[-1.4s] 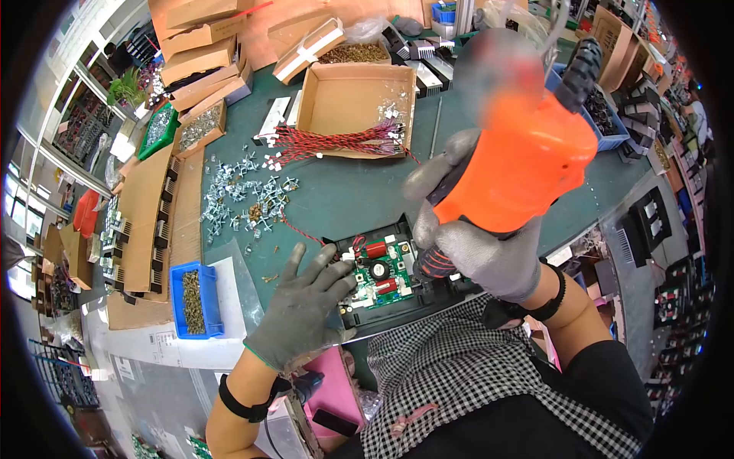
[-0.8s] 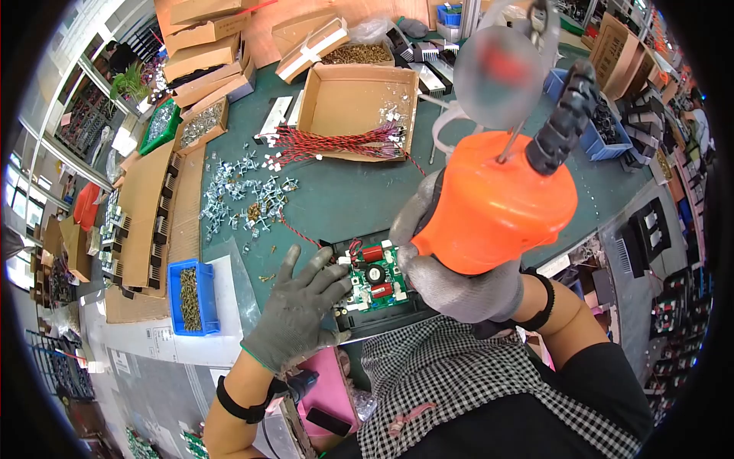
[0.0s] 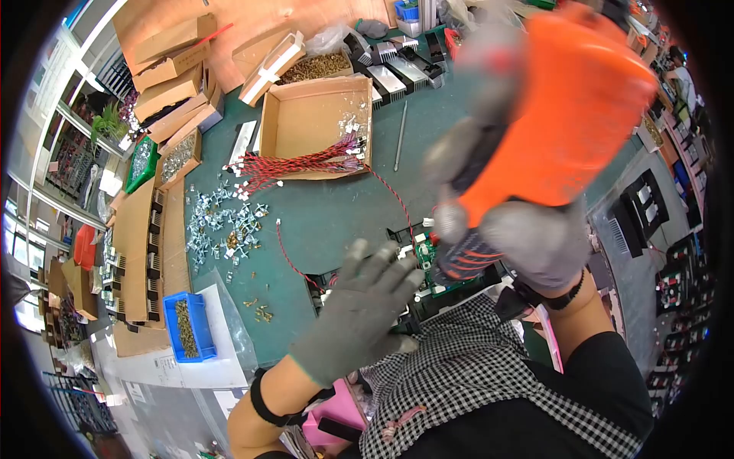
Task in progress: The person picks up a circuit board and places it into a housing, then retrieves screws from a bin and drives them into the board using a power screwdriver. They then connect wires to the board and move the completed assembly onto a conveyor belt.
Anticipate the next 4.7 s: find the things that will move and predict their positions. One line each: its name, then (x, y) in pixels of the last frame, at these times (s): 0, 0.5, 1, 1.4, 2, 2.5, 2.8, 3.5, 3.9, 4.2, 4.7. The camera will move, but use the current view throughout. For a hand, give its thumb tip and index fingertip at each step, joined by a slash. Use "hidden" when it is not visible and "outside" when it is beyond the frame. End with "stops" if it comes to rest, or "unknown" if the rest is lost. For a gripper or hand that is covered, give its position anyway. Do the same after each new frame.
orange power screwdriver: (548, 138) (529, 184) (530, 204) (527, 212) (509, 233) (604, 179) (593, 177) (574, 127) (545, 102) (551, 125) (479, 138)
left hand: (411, 338)/(419, 273) (405, 317)/(415, 272) (406, 319)/(415, 272) (405, 318)/(414, 271) (414, 315)/(421, 271) (406, 329)/(421, 273) stops
right hand: (457, 225)/(451, 103) (448, 242)/(458, 165) (441, 254)/(438, 190) (439, 254)/(437, 194) (417, 282)/(404, 235) (541, 221)/(565, 143) (537, 216)/(554, 148) (519, 157)/(539, 99) (500, 142)/(507, 88) (497, 161)/(509, 101) (423, 204)/(430, 115)

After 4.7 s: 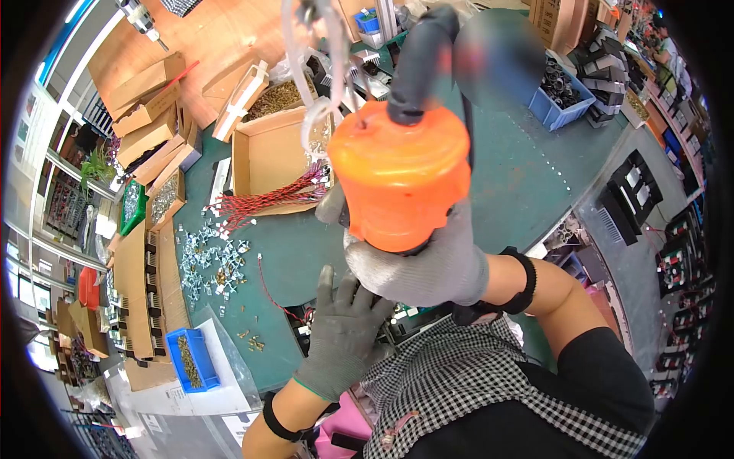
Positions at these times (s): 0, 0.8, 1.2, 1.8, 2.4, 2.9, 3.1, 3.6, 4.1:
orange power screwdriver: (401, 178) (395, 173) (397, 178) (347, 196) (349, 207) (358, 235) (322, 231) (214, 285) (199, 287)
black housing with green circuit board: (307, 324) (307, 324) (307, 324) (309, 328) (340, 332) (341, 332) (341, 332) (338, 346) (333, 352)
left hand: (387, 344)/(392, 293) (388, 351)/(393, 292) (387, 351)/(392, 291) (384, 347)/(389, 292) (338, 388)/(303, 332) (334, 384)/(312, 341) (334, 383)/(311, 338) (334, 386)/(315, 340) (336, 385)/(311, 332)
right hand: (348, 254)/(344, 164) (327, 246)/(328, 161) (332, 254)/(328, 172) (320, 265)/(301, 188) (315, 272)/(287, 204) (321, 283)/(291, 238) (309, 284)/(263, 236) (212, 339)/(194, 286) (209, 335)/(183, 291)

